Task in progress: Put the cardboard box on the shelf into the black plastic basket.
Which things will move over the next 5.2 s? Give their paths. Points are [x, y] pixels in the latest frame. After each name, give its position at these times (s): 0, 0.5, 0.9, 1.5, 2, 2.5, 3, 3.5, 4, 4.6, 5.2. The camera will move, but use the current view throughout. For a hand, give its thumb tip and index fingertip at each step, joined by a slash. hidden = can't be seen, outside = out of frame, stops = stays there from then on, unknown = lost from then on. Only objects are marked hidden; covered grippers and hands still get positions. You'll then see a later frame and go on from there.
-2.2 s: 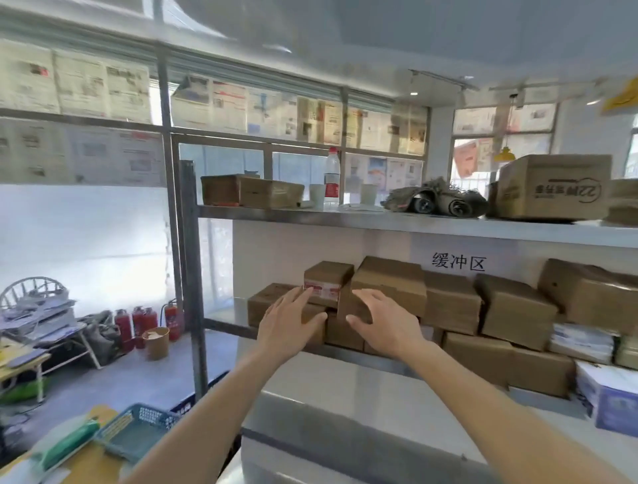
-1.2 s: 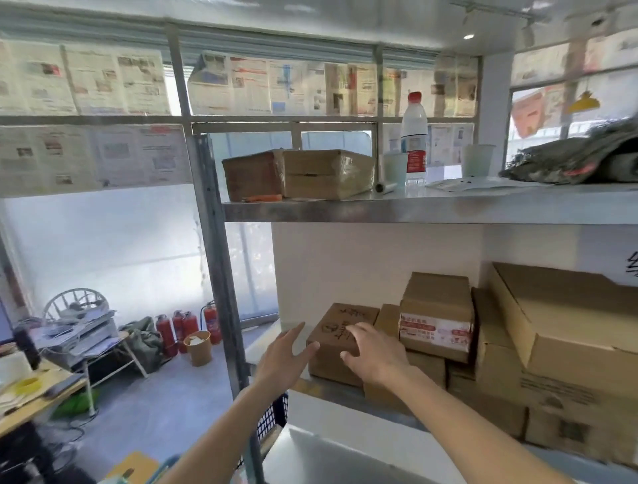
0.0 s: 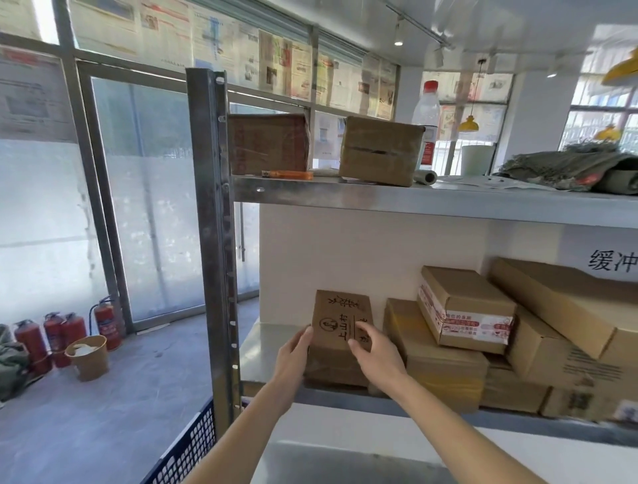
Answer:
cardboard box with green note: [339, 337] [339, 307] [353, 300] [605, 403] outside hidden hidden hidden hidden hidden hidden
left hand: [313, 330]/[316, 328] [340, 332]/[319, 324] [355, 340]/[318, 305] outside/[528, 384] outside unknown
right hand: [349, 337]/[355, 319] [353, 323]/[361, 293] [366, 318]/[384, 291] outside/[625, 374] unknown

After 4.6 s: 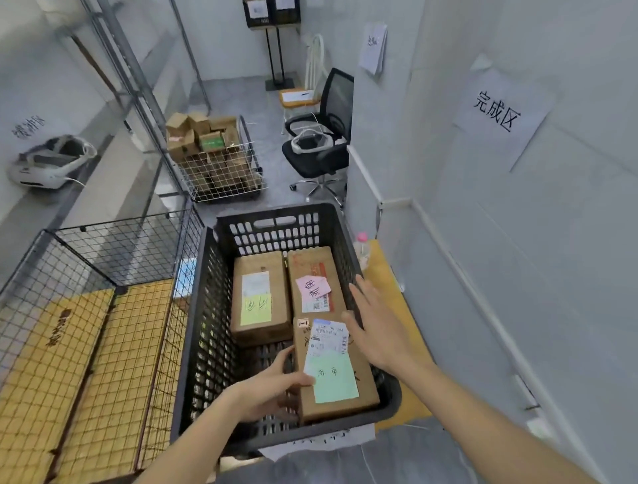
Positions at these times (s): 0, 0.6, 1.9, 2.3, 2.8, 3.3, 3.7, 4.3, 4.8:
cardboard box with green note: [334, 367] [298, 375] [326, 381] [322, 378] [324, 379] [328, 380] [326, 378] [326, 398] hidden
left hand: [314, 388]/[301, 351] [278, 379]/[273, 358] [313, 387]/[312, 369] [307, 375]/[305, 347] [309, 381]/[302, 339] [312, 385]/[309, 353] [310, 375]/[304, 348] [174, 319]/[141, 279] unknown
right hand: [344, 308]/[353, 279] [343, 310]/[352, 281] [336, 311]/[345, 284] [338, 392]/[326, 338] [357, 390]/[331, 332] [352, 376]/[334, 337] [349, 391]/[331, 340] [241, 316]/[233, 263] unknown

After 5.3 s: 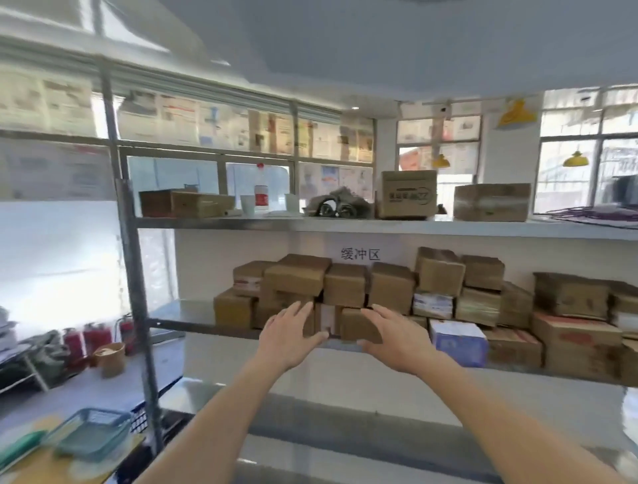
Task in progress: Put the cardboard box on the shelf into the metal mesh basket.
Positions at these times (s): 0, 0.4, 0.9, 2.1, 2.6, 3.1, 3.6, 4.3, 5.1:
small cardboard box with red-and-white tape and pink note: [252, 277] [252, 277] [252, 277] [241, 269] [209, 260] [195, 265] [203, 269] [359, 334] outside
left hand: [328, 329]/[309, 298] [181, 324]/[169, 304] [178, 290]/[172, 277] [232, 260]/[237, 261] [203, 263]/[202, 261] [184, 269]/[189, 262] [193, 270]/[202, 267] [325, 336]/[340, 307] outside
right hand: [357, 339]/[361, 305] [211, 332]/[223, 303] [213, 286]/[227, 273] [238, 264]/[251, 260] [207, 263]/[222, 255] [194, 267]/[205, 264] [212, 271]/[220, 260] [374, 346]/[389, 329] outside

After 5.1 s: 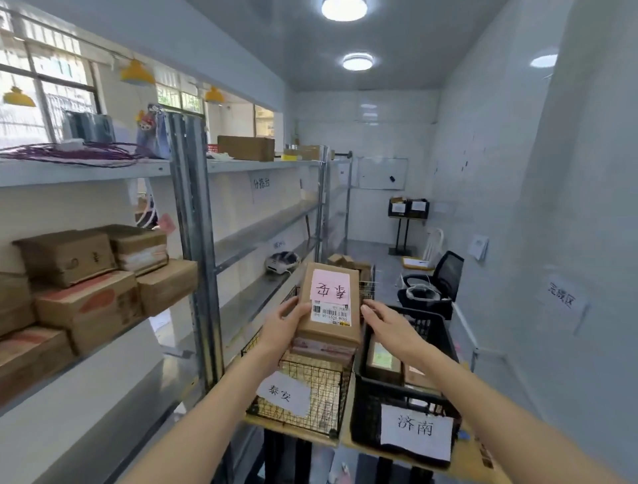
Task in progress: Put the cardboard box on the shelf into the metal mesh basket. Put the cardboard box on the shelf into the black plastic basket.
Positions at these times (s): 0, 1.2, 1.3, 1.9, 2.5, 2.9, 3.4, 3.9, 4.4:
small cardboard box with red-and-white tape and pink note: [328, 311] [324, 342] [328, 348] [336, 355] [335, 358] [335, 358] hidden hidden hidden
left hand: [310, 303]/[301, 296] [318, 336]/[312, 335] [321, 341]/[315, 340] [331, 348]/[326, 353] [327, 340]/[320, 335] [288, 291]/[276, 282] [189, 245]/[165, 224] unknown
right hand: [361, 304]/[363, 297] [343, 323]/[351, 309] [343, 324]/[351, 309] [341, 327]/[350, 309] [341, 326]/[350, 308] [309, 296]/[314, 283] [203, 244]/[198, 223] outside unknown

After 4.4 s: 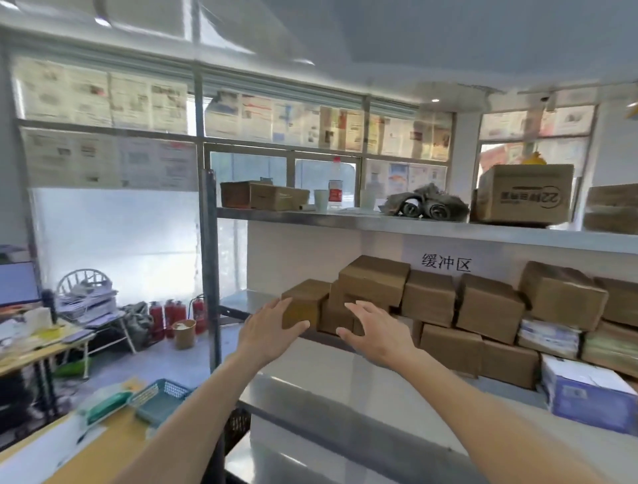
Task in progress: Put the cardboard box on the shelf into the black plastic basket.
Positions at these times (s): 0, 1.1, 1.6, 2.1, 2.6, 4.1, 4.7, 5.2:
cardboard box with yellow tape and blue note: [305, 303] [305, 303] [293, 299] [272, 280] [266, 280] [399, 355] hidden hidden
left hand: [309, 319]/[291, 295] [293, 287]/[290, 282] [284, 286]/[285, 289] [257, 276]/[261, 275] [255, 280]/[258, 276] [367, 349]/[380, 336] unknown
right hand: [337, 326]/[347, 299] [301, 292]/[315, 287] [288, 289]/[305, 285] [269, 286]/[284, 274] [269, 280]/[292, 276] [425, 373]/[447, 361] unknown

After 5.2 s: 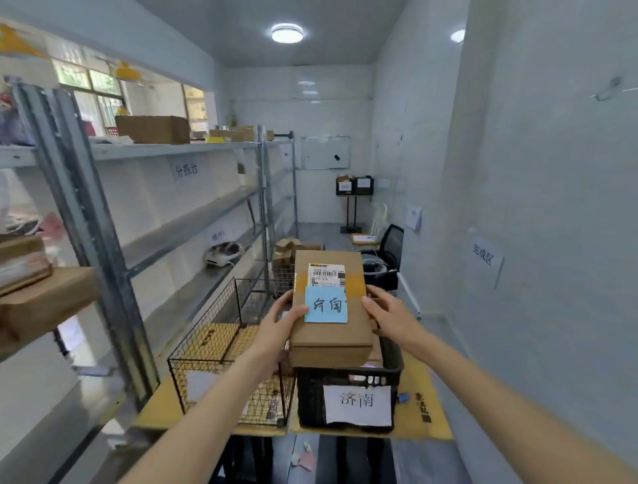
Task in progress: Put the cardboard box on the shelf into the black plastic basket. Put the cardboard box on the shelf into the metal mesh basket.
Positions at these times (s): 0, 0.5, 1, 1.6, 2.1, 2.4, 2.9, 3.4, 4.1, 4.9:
cardboard box with yellow tape and blue note: [330, 308] [331, 303] [335, 332] [333, 359] [328, 364] [326, 367] [326, 359] [326, 359] hidden hidden
left hand: [309, 306]/[296, 292] [319, 299]/[312, 294] [325, 325]/[316, 322] [320, 357]/[316, 354] [323, 383]/[323, 355] [317, 386]/[324, 359] [329, 339]/[323, 320] [269, 280]/[257, 262] unknown
right hand: [360, 295]/[363, 283] [366, 302]/[372, 294] [376, 334]/[382, 325] [377, 337]/[380, 325] [375, 336]/[379, 323] [374, 336]/[378, 323] [365, 320]/[368, 307] [291, 277]/[289, 260] outside unknown

